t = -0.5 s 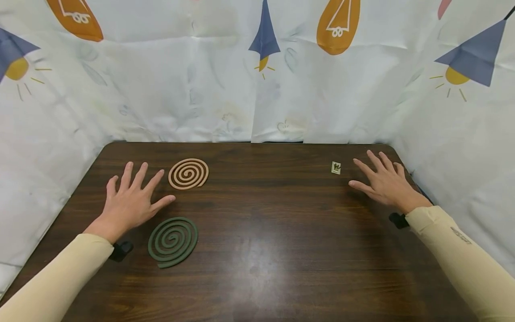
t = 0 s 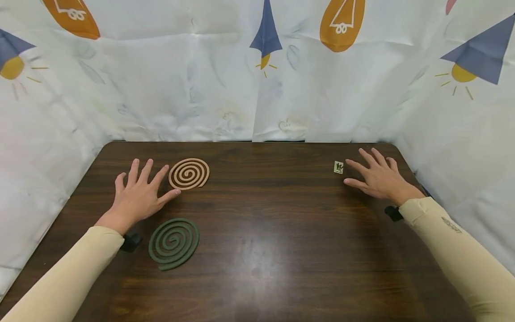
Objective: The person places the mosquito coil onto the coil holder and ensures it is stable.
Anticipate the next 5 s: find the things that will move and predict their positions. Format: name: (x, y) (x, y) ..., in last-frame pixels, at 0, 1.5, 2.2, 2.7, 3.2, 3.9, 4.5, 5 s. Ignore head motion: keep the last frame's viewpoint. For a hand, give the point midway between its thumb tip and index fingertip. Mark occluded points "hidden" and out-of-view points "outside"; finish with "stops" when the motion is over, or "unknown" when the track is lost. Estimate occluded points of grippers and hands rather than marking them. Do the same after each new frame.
left hand: (162, 178) (173, 173) stops
right hand: (341, 171) (336, 175) (332, 178) (332, 181) (332, 182) (329, 184) (326, 182) (324, 182)

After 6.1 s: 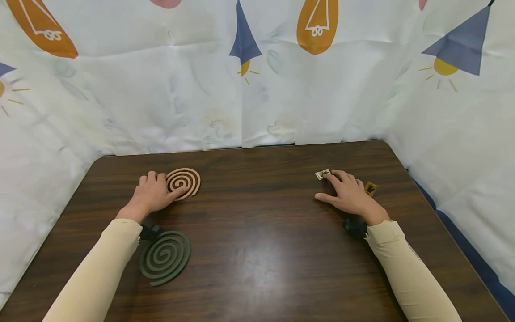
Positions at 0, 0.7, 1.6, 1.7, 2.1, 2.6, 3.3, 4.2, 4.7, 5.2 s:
tan spiral mosquito coil: (181, 183) (181, 183) (182, 182) (183, 182) (185, 181) (187, 182) (196, 181) (205, 184) (209, 185) (210, 184)
left hand: (164, 183) (163, 183) (165, 180) (166, 179) (168, 176) (168, 173) (176, 170) (187, 173) (192, 175) (196, 176)

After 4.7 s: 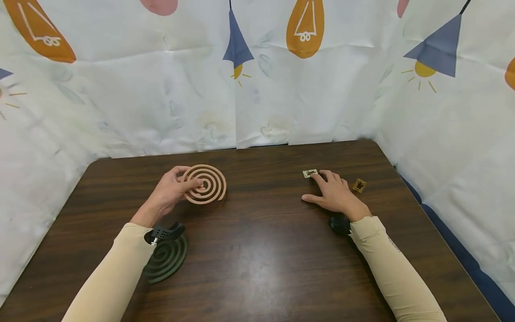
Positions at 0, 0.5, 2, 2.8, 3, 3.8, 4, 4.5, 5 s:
tan spiral mosquito coil: (204, 184) (206, 184) (213, 183) (213, 184) (213, 184) (212, 185) (211, 185) (212, 185) (216, 183)
small silver metal coil holder: (311, 173) (309, 173) (305, 174) (301, 175) (298, 175) (290, 176) (289, 177) (283, 177) (278, 177)
left hand: (188, 174) (192, 176) (198, 176) (198, 176) (198, 176) (197, 178) (197, 178) (199, 178) (201, 176)

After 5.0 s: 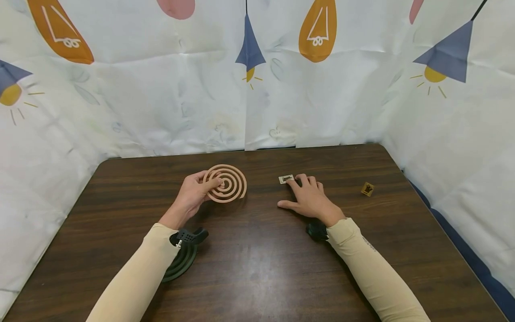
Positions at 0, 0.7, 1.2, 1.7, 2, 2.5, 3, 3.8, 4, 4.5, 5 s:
tan spiral mosquito coil: (225, 183) (231, 181) (236, 179) (242, 178) (244, 178) (247, 177) (248, 177) (251, 176) (253, 175) (256, 176) (257, 176)
small silver metal coil holder: (286, 179) (282, 179) (280, 179) (278, 179) stops
left hand: (211, 176) (217, 173) (223, 172) (230, 171) (232, 171) (235, 170) (236, 170) (239, 169) (241, 169) (244, 169) (245, 168)

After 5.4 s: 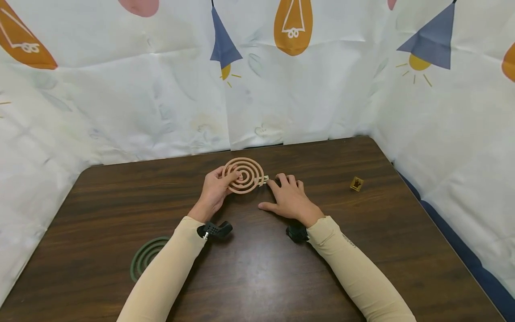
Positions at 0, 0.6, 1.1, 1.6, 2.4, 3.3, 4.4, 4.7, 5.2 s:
tan spiral mosquito coil: (243, 175) (246, 174) (249, 173) (251, 172) (254, 172) stops
left hand: (229, 169) (233, 168) (235, 167) (237, 166) (239, 166) stops

